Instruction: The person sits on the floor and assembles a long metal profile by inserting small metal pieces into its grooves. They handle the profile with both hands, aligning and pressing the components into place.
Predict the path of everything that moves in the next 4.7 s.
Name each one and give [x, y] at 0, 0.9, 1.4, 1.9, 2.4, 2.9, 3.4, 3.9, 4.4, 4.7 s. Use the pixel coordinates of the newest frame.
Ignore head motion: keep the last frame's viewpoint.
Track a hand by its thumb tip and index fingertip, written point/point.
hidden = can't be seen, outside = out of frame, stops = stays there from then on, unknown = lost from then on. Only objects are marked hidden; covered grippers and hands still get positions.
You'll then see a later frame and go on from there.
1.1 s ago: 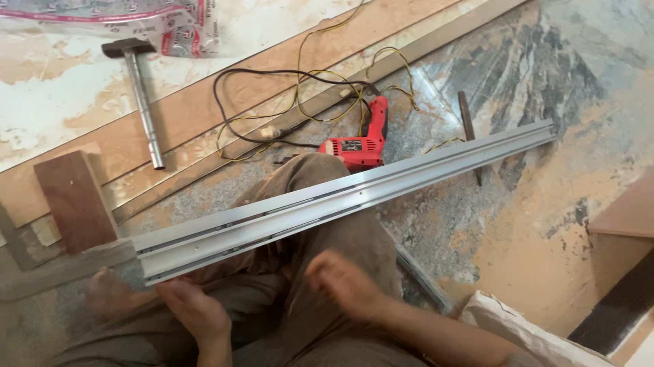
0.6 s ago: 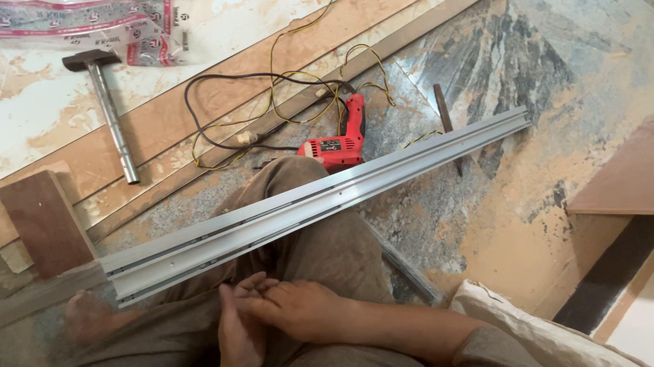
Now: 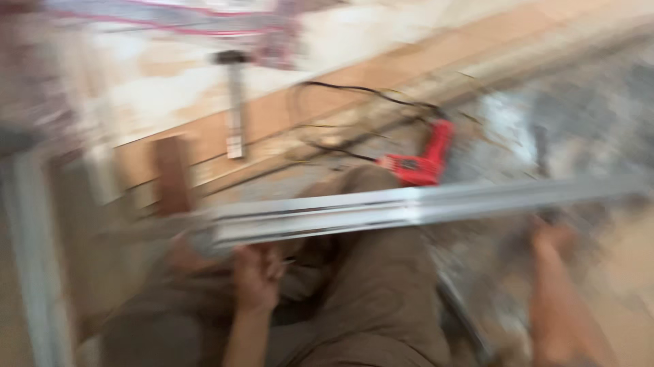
long aluminium track profile: [411, 206] [406, 204] [411, 214] [412, 246] [385, 242] [383, 249] [380, 240] [383, 241] [387, 237] [387, 236]
flat rusty metal file: [541, 169] [526, 221] [563, 276] [439, 214] [385, 216] [357, 232] [373, 244] [399, 228] [427, 227] [429, 235]
left hand: [239, 247]/[264, 243] [248, 231]/[264, 229] [214, 224]/[240, 198] [236, 234]/[256, 206] [233, 243]/[258, 216] [235, 245]/[261, 224] [245, 243]/[266, 224] [242, 239]/[265, 222] stops
right hand: [539, 219]/[551, 235] [520, 246]/[510, 259] [542, 257]/[515, 278] [388, 212]/[370, 234] [349, 207]/[339, 229] [322, 244]/[324, 248] [360, 231]/[345, 245] [387, 210]/[368, 238] [420, 209]/[392, 239] [421, 214]/[391, 242]

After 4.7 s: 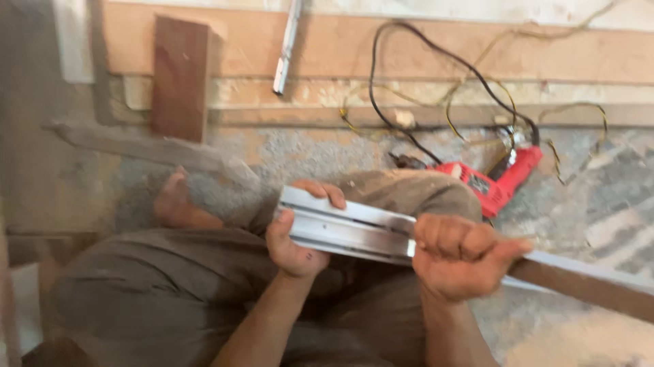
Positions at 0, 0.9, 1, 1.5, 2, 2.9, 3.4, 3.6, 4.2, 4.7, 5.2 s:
long aluminium track profile: [506, 267] [477, 258] [477, 255] [492, 247] [478, 227] [484, 218] [485, 233] [465, 228] outside outside [397, 111]
flat rusty metal file: [557, 279] [483, 315] [489, 312] [542, 297] [628, 291] [544, 289] [550, 298] [537, 288] stops
left hand: [287, 211]/[322, 190] [293, 217]/[328, 197] [293, 217]/[327, 197] [292, 215]/[327, 197] [263, 213]/[297, 185] [262, 187]/[275, 198] [270, 200]/[262, 170] [264, 204]/[255, 180] [330, 213]/[302, 181] [273, 187]/[275, 149] [139, 162]/[191, 139]
right hand: [537, 243]/[470, 258] [500, 288]/[438, 287] [503, 285]/[441, 287] [531, 275]/[471, 281] [565, 261]/[491, 276] [505, 279]/[513, 292] [525, 266]/[521, 273] [530, 235]/[503, 220] outside [600, 51]/outside [467, 236]/[487, 195]

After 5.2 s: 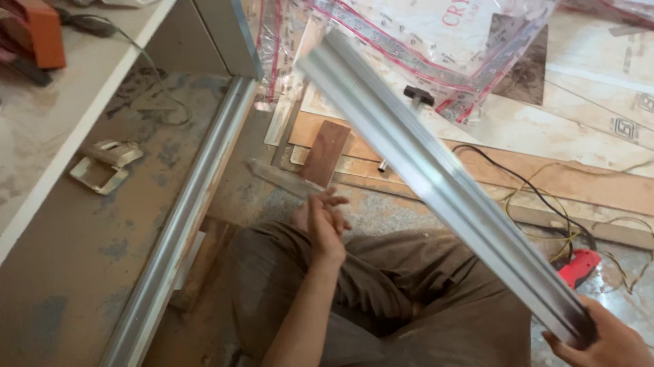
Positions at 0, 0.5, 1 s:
long aluminium track profile: [475, 209] [394, 254] [429, 275]
left hand: [306, 197]/[333, 193] [260, 216]/[273, 189] [262, 217]/[274, 192]
right hand: [546, 337]/[568, 299] [548, 340]/[542, 278] [544, 348]/[582, 337]

